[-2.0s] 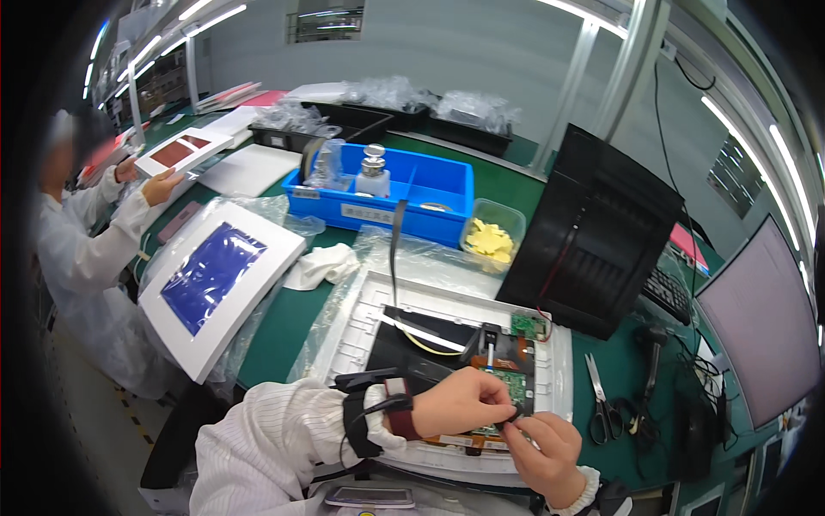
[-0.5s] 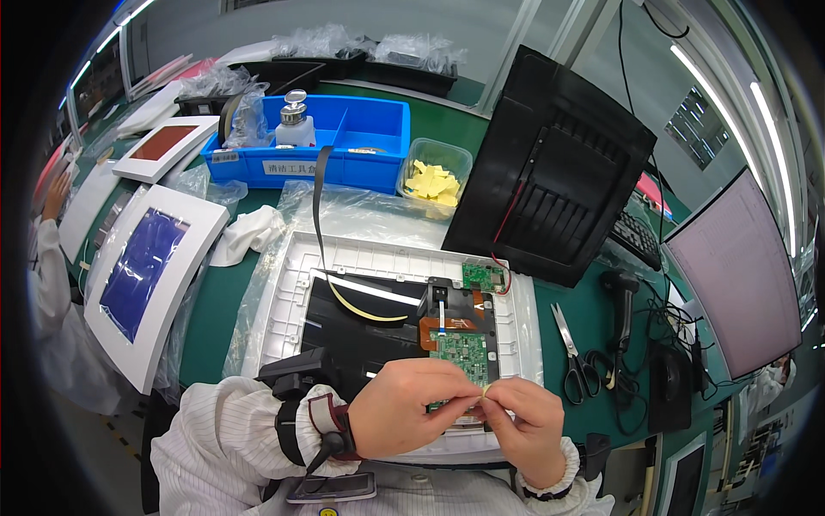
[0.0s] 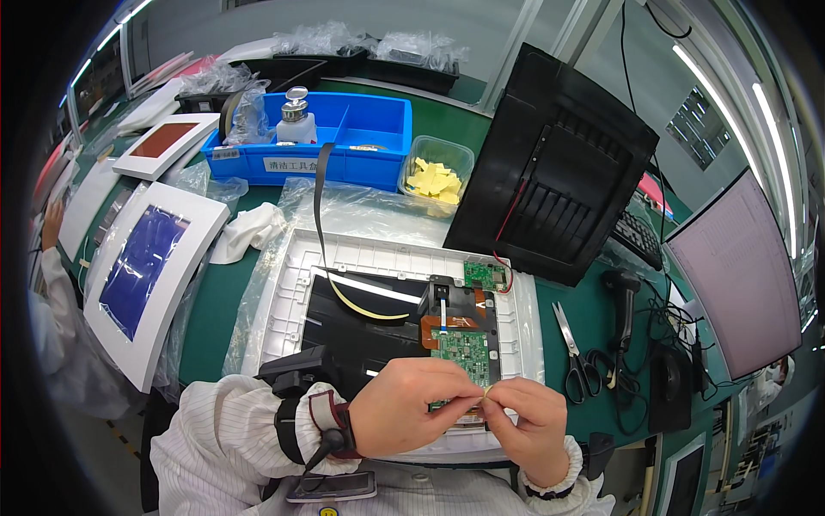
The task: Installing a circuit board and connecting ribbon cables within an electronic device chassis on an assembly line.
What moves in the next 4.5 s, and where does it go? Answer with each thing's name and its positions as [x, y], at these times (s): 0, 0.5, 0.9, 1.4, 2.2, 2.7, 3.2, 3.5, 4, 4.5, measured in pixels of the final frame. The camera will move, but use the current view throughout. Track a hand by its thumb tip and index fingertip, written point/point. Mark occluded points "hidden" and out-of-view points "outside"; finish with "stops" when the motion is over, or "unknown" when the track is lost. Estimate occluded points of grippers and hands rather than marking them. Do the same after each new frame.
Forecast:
small black tape piece: [483, 399] [483, 395] [511, 373] [490, 376] [476, 378] [456, 327] [434, 302] [428, 304] [433, 312] [442, 312]
yellow tape backing paper: [486, 391] [483, 389] [440, 246] [423, 166] hidden hidden hidden hidden hidden hidden
white ribbon cable with small module: [443, 311] [443, 311] [443, 311] [443, 311] [443, 311] [463, 321] [438, 314] [437, 317] [442, 324] [450, 319]
left hand: [471, 404]/[477, 394] [469, 395]/[472, 386] [425, 239]/[428, 243] [415, 169]/[414, 166] [463, 381]/[470, 370] [449, 332]/[449, 319] [435, 300]/[432, 293] [426, 302]/[423, 296] [428, 309]/[423, 301] [434, 310]/[434, 306]
right hand: [481, 405]/[484, 396] [481, 403]/[483, 395] [514, 383]/[512, 381] [496, 382]/[493, 380] [506, 395]/[503, 384] [476, 332]/[476, 326] [448, 324]/[448, 318] [443, 330]/[448, 319] [441, 326]/[451, 324] [446, 324]/[456, 325]

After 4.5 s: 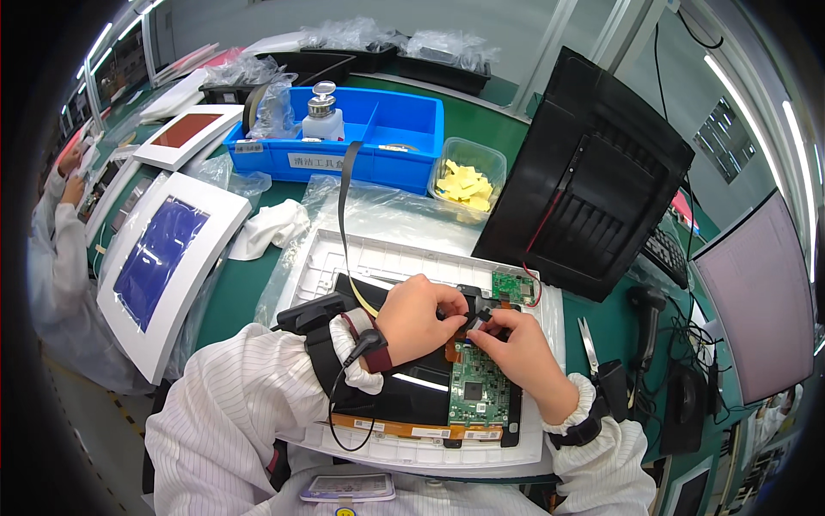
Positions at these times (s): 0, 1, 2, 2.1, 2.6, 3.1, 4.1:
left hand: [459, 319]/[459, 316] [461, 322]/[459, 317] [454, 308]/[451, 301] [456, 308]/[452, 301] [459, 303]/[454, 295] [457, 316]/[452, 311] [463, 325]/[460, 318]

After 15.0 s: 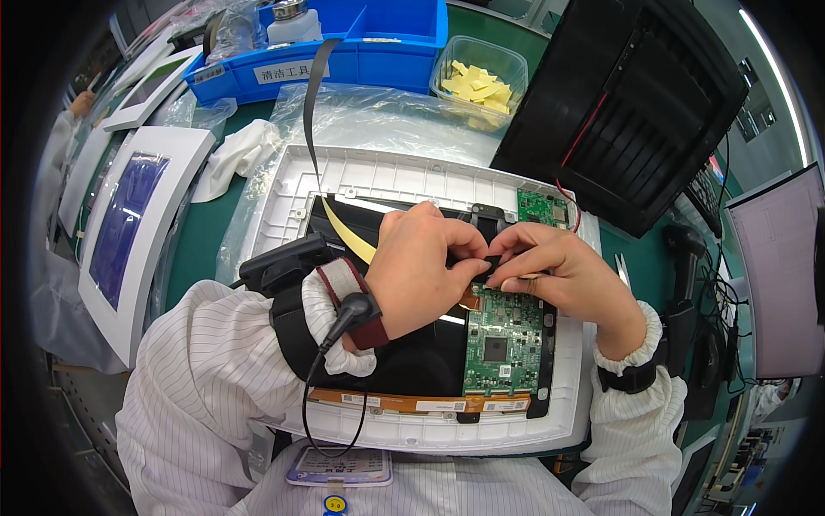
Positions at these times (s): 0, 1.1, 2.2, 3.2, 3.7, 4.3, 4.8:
white ribbon cable with small module: [511, 280] [512, 275] [511, 280] [501, 281] [501, 278] [497, 272] [497, 270]
left hand: [476, 265]/[472, 259] [472, 268]/[475, 254] [479, 275]/[474, 240] [467, 238]/[477, 218] [450, 277]/[485, 254] [441, 277]/[470, 274] [443, 281]/[478, 281]
right hand: [508, 293]/[491, 283] [504, 288]/[491, 277] [509, 293]/[495, 282] [513, 297]/[495, 286] [518, 297]/[496, 288] [510, 276]/[502, 263] [511, 265]/[505, 257]

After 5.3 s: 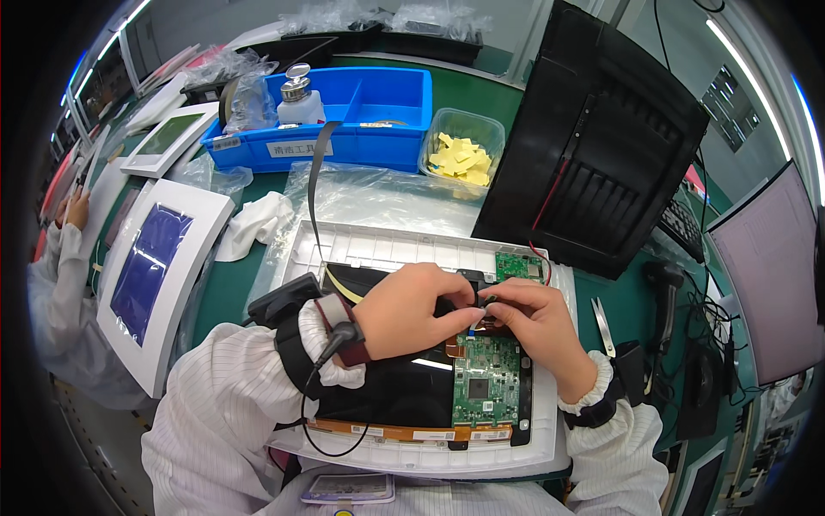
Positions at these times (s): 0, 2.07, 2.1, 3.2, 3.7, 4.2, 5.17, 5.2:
left hand: [463, 310]/[467, 303] [477, 303]/[477, 296] [477, 303]/[477, 296] [477, 303]/[477, 296] [474, 303]/[476, 297] [474, 305]/[475, 299] [458, 151]/[455, 145] [456, 144]/[453, 140]

